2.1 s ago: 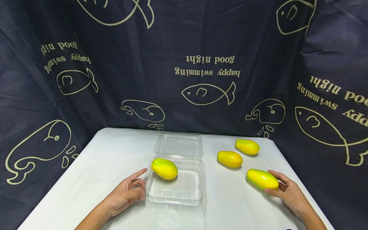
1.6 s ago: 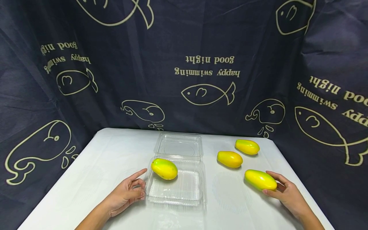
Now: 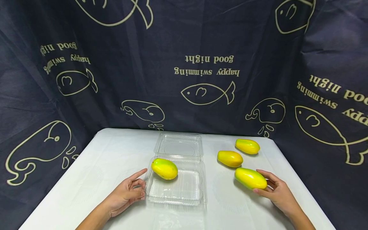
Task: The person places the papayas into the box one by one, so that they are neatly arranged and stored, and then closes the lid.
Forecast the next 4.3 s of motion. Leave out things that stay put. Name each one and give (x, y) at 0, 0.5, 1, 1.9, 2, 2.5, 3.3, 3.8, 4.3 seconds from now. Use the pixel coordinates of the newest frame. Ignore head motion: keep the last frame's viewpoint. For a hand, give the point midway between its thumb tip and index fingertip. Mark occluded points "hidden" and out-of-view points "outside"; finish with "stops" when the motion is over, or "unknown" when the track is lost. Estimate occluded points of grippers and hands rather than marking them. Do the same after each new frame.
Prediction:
yellow-green papaya: (251, 179) (247, 178) (245, 177) (238, 176) (238, 176) (235, 175) (229, 173) (225, 171) (222, 169)
right hand: (257, 181) (254, 180) (250, 180) (244, 178) (244, 178) (241, 177) (235, 174) (232, 173) (228, 172)

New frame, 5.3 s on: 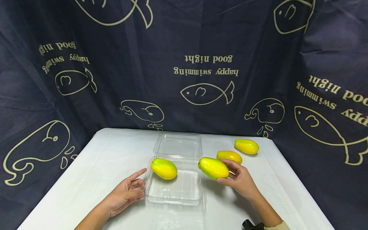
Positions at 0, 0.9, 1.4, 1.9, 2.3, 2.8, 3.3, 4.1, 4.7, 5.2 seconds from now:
yellow-green papaya: (214, 168) (208, 168) (206, 168) (203, 167) (201, 167) (199, 166) (198, 166) (194, 166) (191, 166) (189, 166)
right hand: (220, 170) (214, 171) (211, 170) (209, 170) (207, 169) (205, 168) (203, 168) (199, 168) (196, 167) (193, 168)

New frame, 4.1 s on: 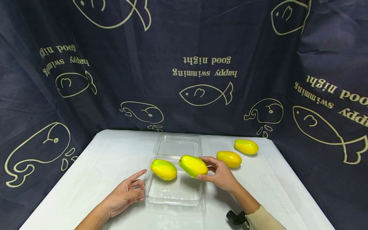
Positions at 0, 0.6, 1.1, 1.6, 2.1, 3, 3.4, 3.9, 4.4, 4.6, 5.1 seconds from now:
yellow-green papaya: (193, 166) (191, 166) (188, 166) (187, 166) (187, 167) (186, 168) stops
right hand: (198, 168) (195, 168) (193, 168) (191, 168) (190, 169) (190, 170) (190, 171) stops

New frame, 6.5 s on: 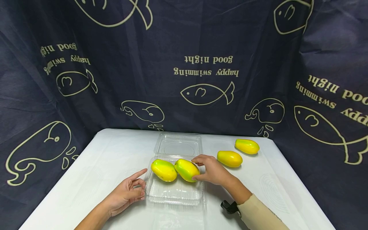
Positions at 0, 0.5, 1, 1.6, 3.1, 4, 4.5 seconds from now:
right hand: (192, 172) (196, 169) (200, 168) (208, 166) (227, 157) (232, 154) (233, 155)

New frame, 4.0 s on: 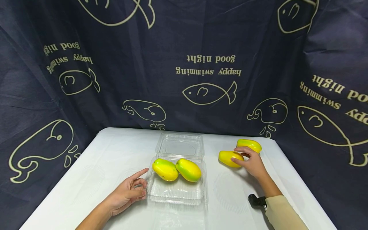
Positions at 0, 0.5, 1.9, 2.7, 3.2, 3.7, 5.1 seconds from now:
right hand: (234, 155) (235, 155) (234, 156) (233, 157) (233, 158) (233, 159) (235, 164)

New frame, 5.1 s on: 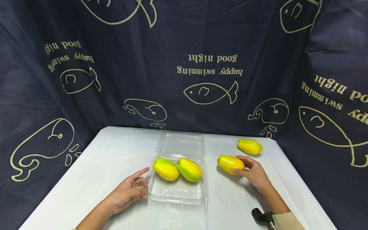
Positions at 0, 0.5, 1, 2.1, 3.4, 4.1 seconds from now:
yellow papaya: (231, 165) (231, 166) (231, 167) (226, 174) (216, 183) (213, 183)
right hand: (235, 164) (236, 165) (237, 166) (233, 175) (222, 183) (218, 183)

